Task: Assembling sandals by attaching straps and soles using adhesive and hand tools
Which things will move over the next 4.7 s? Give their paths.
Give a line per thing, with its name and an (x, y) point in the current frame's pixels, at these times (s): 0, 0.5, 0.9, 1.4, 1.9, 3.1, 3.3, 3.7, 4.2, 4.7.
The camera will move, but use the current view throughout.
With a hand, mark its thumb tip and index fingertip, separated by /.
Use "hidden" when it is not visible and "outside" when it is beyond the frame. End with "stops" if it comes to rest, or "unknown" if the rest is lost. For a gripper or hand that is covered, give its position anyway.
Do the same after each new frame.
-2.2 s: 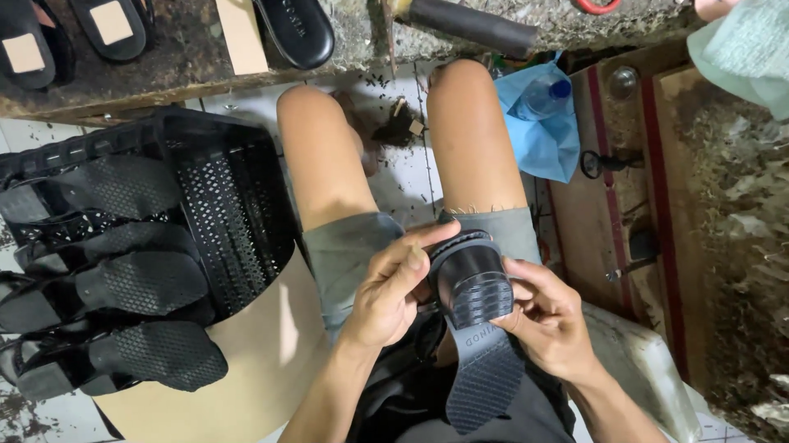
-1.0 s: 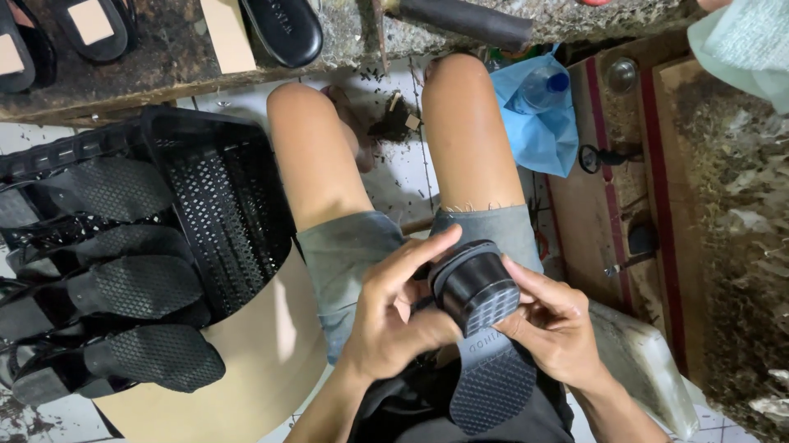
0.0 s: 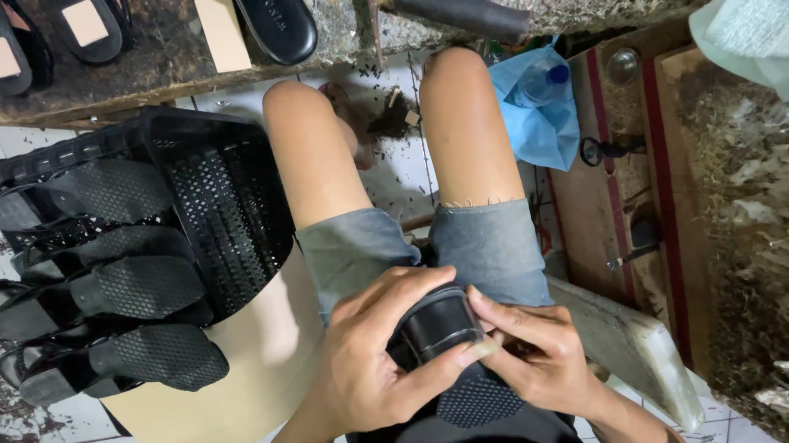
black block-heel strappy sandal: (456, 351) (445, 298) (490, 275) (495, 271) (497, 272) (472, 275) (464, 276) (447, 287) (437, 303) (435, 310)
left hand: (476, 341)/(451, 272) (362, 297)/(340, 251) (440, 347)/(417, 261) (462, 307)/(450, 279) (460, 307)/(453, 290) (452, 295)/(434, 280) (445, 290)/(425, 292) (419, 283)/(406, 261) (406, 297)/(396, 289) (416, 305)/(398, 283)
right hand: (471, 341)/(475, 287) (513, 358)/(487, 255) (548, 295)/(545, 274) (491, 290)/(503, 280) (495, 286)/(509, 280) (488, 273)/(497, 256) (481, 274)/(489, 255) (459, 294)/(472, 266) (479, 286)/(508, 266) (480, 288)/(502, 267)

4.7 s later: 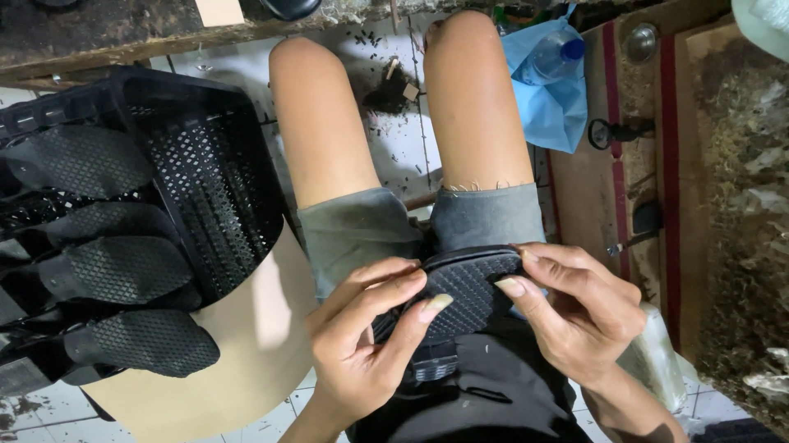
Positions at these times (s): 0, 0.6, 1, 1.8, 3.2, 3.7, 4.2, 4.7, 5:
black block-heel strappy sandal: (456, 305) (457, 305) (449, 309) (427, 285) (407, 271) (406, 270) (402, 248) (426, 219) (434, 211)
left hand: (437, 300)/(419, 276) (431, 293)/(420, 276) (432, 289)/(414, 288) (403, 258)/(404, 272) (362, 285)/(351, 273) (392, 282)/(388, 294) (387, 282)/(328, 279) (416, 248)/(421, 220) (415, 233)/(424, 220)
right hand: (503, 280)/(528, 259) (506, 273)/(525, 263) (500, 277)/(518, 267) (455, 238)/(449, 221) (437, 238)/(436, 254) (430, 292)/(441, 236) (450, 257)/(410, 235) (434, 233)/(440, 235) (439, 229)/(437, 229)

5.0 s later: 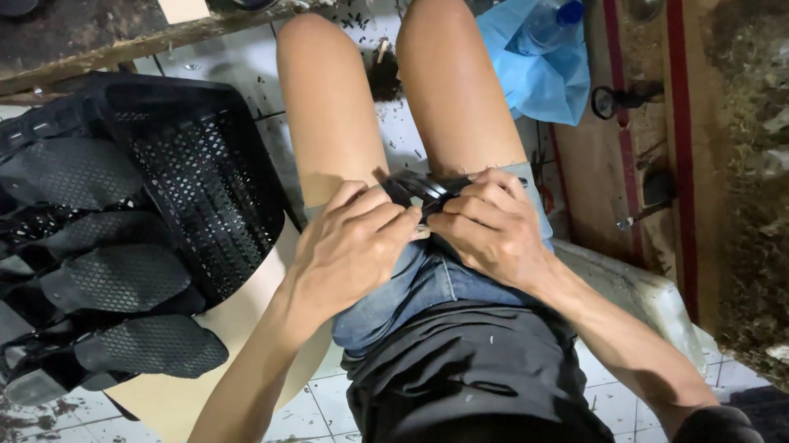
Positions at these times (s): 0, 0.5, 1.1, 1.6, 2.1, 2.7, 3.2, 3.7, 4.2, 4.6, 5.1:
black block-heel strappy sandal: (425, 202) (435, 200) (434, 207) (432, 212) (422, 213) (421, 211) (540, 137) (551, 145) (572, 132) (525, 151) (501, 193)
left hand: (407, 226)/(416, 212) (422, 218)/(438, 198) (443, 219)/(444, 212) (443, 229)/(444, 232) (443, 237)/(445, 238) (442, 232)/(442, 237) (526, 316)/(445, 237) (539, 298)/(467, 248) (530, 289)/(471, 230) (471, 257)/(457, 256) (458, 261)/(413, 256)
right hand: (432, 220)/(430, 220) (453, 216)/(449, 215) (496, 235)/(511, 181) (504, 234)/(513, 190) (489, 234)/(489, 198) (479, 237)/(470, 206) (555, 253)/(518, 196) (555, 262)/(522, 247) (540, 275)/(526, 213) (510, 287)/(521, 228) (508, 259)/(522, 288)

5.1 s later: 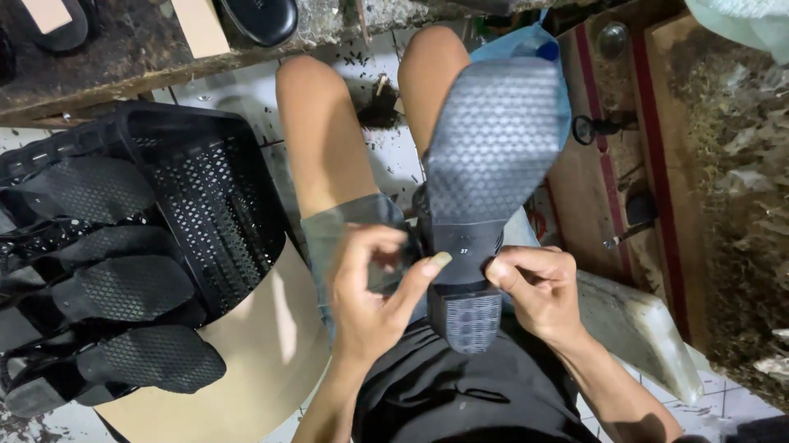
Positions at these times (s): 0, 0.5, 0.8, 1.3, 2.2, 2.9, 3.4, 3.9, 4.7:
black block-heel strappy sandal: (481, 203) (445, 228) (457, 241) (444, 259) (403, 236) (409, 225) (415, 229) (420, 223) (416, 281)
cobbler's hammer with dark handle: hidden hidden hidden hidden outside (506, 200) (526, 241) (519, 194) (585, 310)
left hand: (442, 262)/(401, 258) (431, 258)/(420, 270) (448, 274)/(436, 285) (427, 259)/(393, 266) (400, 222)/(393, 150) (417, 227)/(413, 149) (417, 243)/(407, 146) (430, 231)/(413, 143) (434, 309)/(420, 212)
right hand: (490, 265)/(504, 293) (468, 274)/(475, 299) (469, 259)/(472, 257) (462, 257)/(475, 270) outside (456, 222)/(458, 205) (480, 252)/(482, 230) (472, 217)/(470, 205) (520, 331)/(535, 298)

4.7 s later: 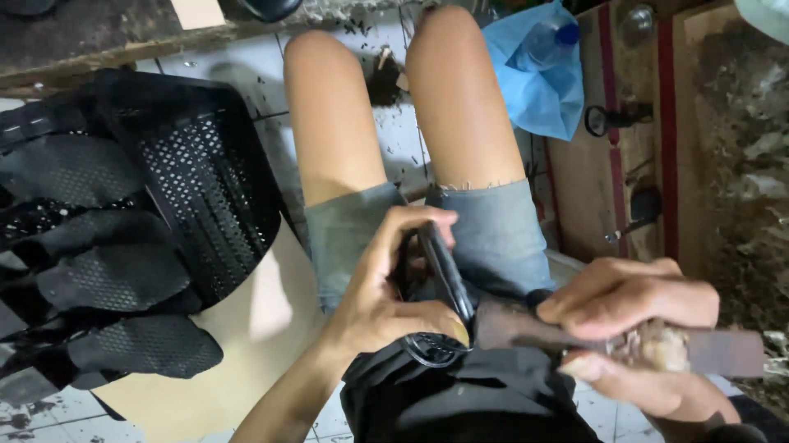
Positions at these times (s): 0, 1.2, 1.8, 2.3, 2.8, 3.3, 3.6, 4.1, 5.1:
black block-heel strappy sandal: (441, 298) (459, 373) (434, 227) (422, 223) (419, 223) (419, 214) (427, 225) stops
cobbler's hammer with dark handle: (629, 345) (640, 366) (529, 352) (570, 352) (546, 288) (556, 268) (571, 298) (562, 287) (545, 258)
left hand: (461, 330)/(447, 222) (484, 412)/(495, 358) (463, 323)/(392, 221) (458, 318)/(448, 279) (440, 313)/(434, 238) (462, 301)/(458, 264) (452, 297)/(447, 239) (452, 287)/(463, 262) (449, 278)/(462, 256)
right hand: (555, 360)/(572, 326) (576, 416)/(551, 371) (479, 329)/(502, 310) (518, 356)/(521, 334) (513, 297)/(509, 283) (515, 285)/(509, 269) (527, 310)/(525, 285) (517, 306)/(514, 277) (496, 276)/(496, 251)

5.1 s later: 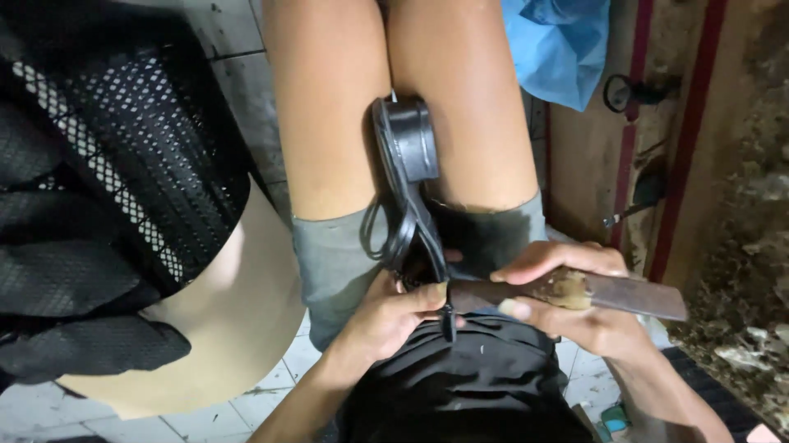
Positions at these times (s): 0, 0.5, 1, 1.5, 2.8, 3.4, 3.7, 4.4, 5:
black block-heel strappy sandal: (414, 219) (411, 219) (422, 231) (446, 288) (440, 273) (444, 273) (436, 278) (434, 247) (439, 263)
cobbler's hammer with dark handle: (565, 292) (537, 245) (508, 318) (533, 360) (562, 256) (564, 252) (570, 269) (541, 254) (582, 173)
left hand: (444, 291)/(458, 258) (421, 247)/(451, 253) (437, 279)/(451, 254) (446, 303)/(405, 172) (419, 261)/(416, 172) (422, 260)/(418, 170) (433, 279)/(412, 172) (423, 173)/(422, 156) (399, 169)/(424, 163)
right hand: (504, 305)/(507, 277) (476, 262)/(479, 241) (453, 358)/(477, 288) (490, 403)/(489, 337) (503, 272)/(503, 246) (503, 272)/(502, 241) (515, 281)/(507, 255) (478, 233)/(486, 225) (492, 191)/(492, 159)

